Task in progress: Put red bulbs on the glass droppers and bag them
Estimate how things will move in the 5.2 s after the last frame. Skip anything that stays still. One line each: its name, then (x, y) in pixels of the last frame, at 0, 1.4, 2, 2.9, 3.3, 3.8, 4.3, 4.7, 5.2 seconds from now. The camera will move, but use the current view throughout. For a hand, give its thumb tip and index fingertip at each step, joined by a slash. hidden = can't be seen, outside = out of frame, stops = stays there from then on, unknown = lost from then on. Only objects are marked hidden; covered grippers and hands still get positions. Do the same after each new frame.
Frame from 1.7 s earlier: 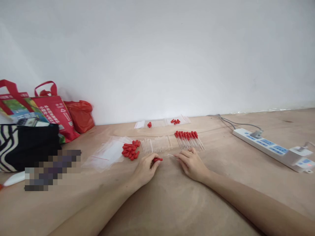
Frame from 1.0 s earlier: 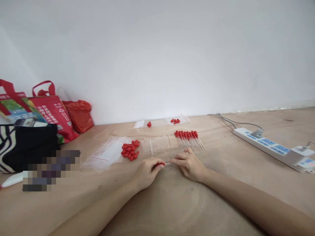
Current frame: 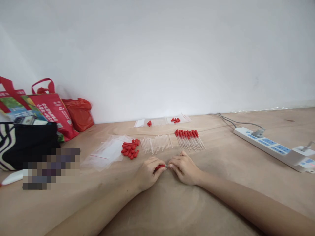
red rubber bulb: hidden hidden (138, 149) (164, 163) (164, 166) (164, 169) (164, 172) (165, 151) (174, 135)
clear glass dropper tube: hidden hidden (173, 141) (173, 162) (173, 166) (173, 168) (172, 170) (174, 155) (176, 141)
left hand: (165, 167)/(166, 169) (139, 152)/(137, 153) (141, 151)/(139, 154) (164, 165)/(165, 165) (165, 166)/(167, 168) (167, 170)/(167, 172) (168, 172)/(168, 174) (159, 163)/(160, 154) (158, 165)/(159, 165)
right hand: (171, 165)/(170, 170) (171, 140)/(173, 141) (178, 144)/(178, 145) (180, 162)/(177, 164) (178, 166)/(174, 167) (179, 167)/(177, 170) (175, 169)/(177, 174) (177, 156)/(179, 160) (176, 138)/(176, 139)

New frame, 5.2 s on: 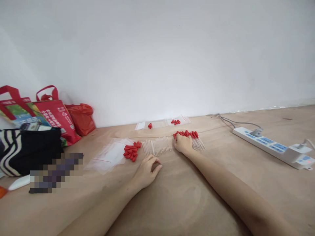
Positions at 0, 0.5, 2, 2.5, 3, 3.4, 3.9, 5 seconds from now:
red rubber bulb: hidden hidden (164, 162) (167, 170) (165, 169) (164, 171) (165, 172) (173, 136)
clear glass dropper tube: hidden hidden (174, 162) (175, 169) (174, 168) (174, 169) (172, 171) (176, 143)
left hand: (160, 166)/(161, 166) (138, 147)/(135, 147) (164, 164)/(166, 164) (169, 170)/(170, 173) (168, 169)/(169, 171) (169, 172)/(169, 174) (170, 173)/(170, 174) (157, 161)/(155, 162)
right hand: (177, 140)/(177, 140) (168, 142)/(170, 143) (181, 164)/(178, 164) (180, 168)/(176, 169) (181, 167)/(177, 170) (179, 169)/(179, 173) (176, 169)/(177, 175) (175, 140)/(176, 139)

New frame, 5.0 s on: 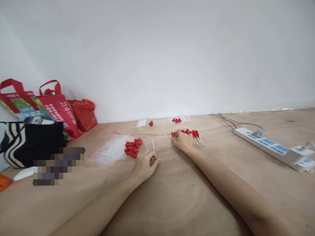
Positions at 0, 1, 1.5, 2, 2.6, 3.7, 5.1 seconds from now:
red rubber bulb: hidden (150, 149) (163, 160) (164, 162) (166, 166) (165, 161) hidden
clear glass dropper tube: hidden (171, 139) (172, 159) (171, 161) (173, 164) (172, 162) hidden
left hand: (157, 157)/(155, 159) (153, 150)/(152, 149) (165, 162)/(166, 163) (165, 163)/(167, 164) (167, 167)/(169, 169) (166, 163)/(167, 162) (142, 146)/(139, 139)
right hand: (176, 138)/(177, 138) (174, 143)/(174, 143) (181, 161)/(176, 160) (179, 163)/(174, 162) (178, 163)/(175, 164) (177, 162)/(177, 164) (167, 140)/(170, 142)

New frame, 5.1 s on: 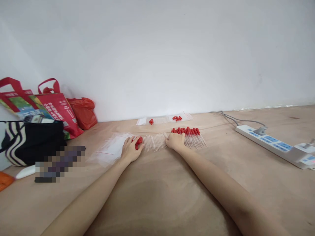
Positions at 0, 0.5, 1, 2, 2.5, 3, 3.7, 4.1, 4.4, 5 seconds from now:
pile of red rubber bulbs: (136, 144) (147, 141) (151, 141) (148, 143) stops
red rubber bulb: hidden hidden hidden (159, 143) (160, 146) (162, 151) (162, 152) (162, 154) (161, 151) (182, 130)
clear glass dropper tube: hidden hidden (181, 143) (170, 145) (170, 147) (170, 150) (170, 150) (170, 153) (168, 152) (186, 138)
left hand: (142, 144)/(139, 138) (153, 142)/(152, 137) (158, 142)/(155, 141) (161, 145)/(162, 144) (163, 147)/(162, 147) (164, 151)/(165, 151) (165, 153)/(165, 155) (165, 154)/(165, 157) (164, 152)/(165, 154) (156, 146)/(152, 139)
right hand: (168, 139)/(171, 140) (172, 140)/(176, 142) (182, 146)/(184, 149) (178, 149)/(176, 149) (178, 150)/(176, 150) (178, 148)/(175, 150) (178, 149)/(174, 150) (175, 152)/(175, 155) (172, 153)/(174, 156) (181, 132)/(182, 133)

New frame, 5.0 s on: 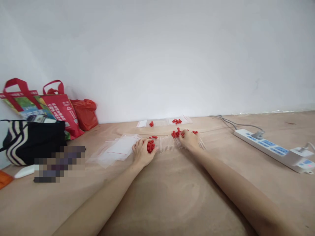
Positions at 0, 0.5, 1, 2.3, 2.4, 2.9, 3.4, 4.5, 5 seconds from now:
red rubber bulb: hidden hidden (144, 142) (163, 149) (164, 149) (164, 156) (164, 158) (197, 136) hidden
clear glass dropper tube: hidden hidden hidden (172, 150) (172, 150) (170, 155) (171, 157) (201, 142) hidden
left hand: (156, 148)/(152, 141) (152, 144)/(150, 143) (147, 140)/(148, 141) (162, 150)/(166, 148) (163, 151)/(167, 149) (166, 156)/(169, 158) (168, 159)/(168, 160) (155, 149)/(153, 144) (151, 140)/(151, 139)
right hand: (181, 135)/(182, 136) (174, 138)/(177, 141) (173, 141)/(175, 144) (177, 153)/(173, 153) (177, 153)/(172, 152) (181, 155)/(172, 155) (176, 156)/(174, 159) (195, 137)/(196, 137) (174, 140)/(175, 143)

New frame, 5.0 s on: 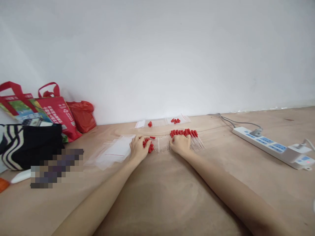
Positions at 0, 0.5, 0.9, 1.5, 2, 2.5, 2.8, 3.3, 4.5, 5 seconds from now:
red rubber bulb: (153, 138) (154, 136) (156, 143) (158, 152) (158, 153) (159, 158) (159, 160) (171, 135) hidden hidden
clear glass dropper tube: hidden hidden (173, 137) (167, 150) (166, 153) (167, 156) (167, 159) (175, 141) hidden hidden
left hand: (150, 141)/(149, 140) (153, 138)/(155, 138) (155, 142)/(157, 139) (159, 156)/(156, 155) (160, 155)/(162, 153) (163, 159)/(165, 160) (163, 161)/(165, 163) (150, 148)/(149, 141) (151, 150)/(151, 147) (149, 148)/(150, 147)
right hand: (172, 140)/(174, 143) (171, 141)/(171, 143) (175, 139)/(175, 140) (173, 153)/(168, 152) (172, 156)/(167, 154) (174, 156)/(169, 156) (171, 158)/(169, 162) (174, 140)/(173, 141) (157, 145)/(159, 148) (173, 145)/(170, 144)

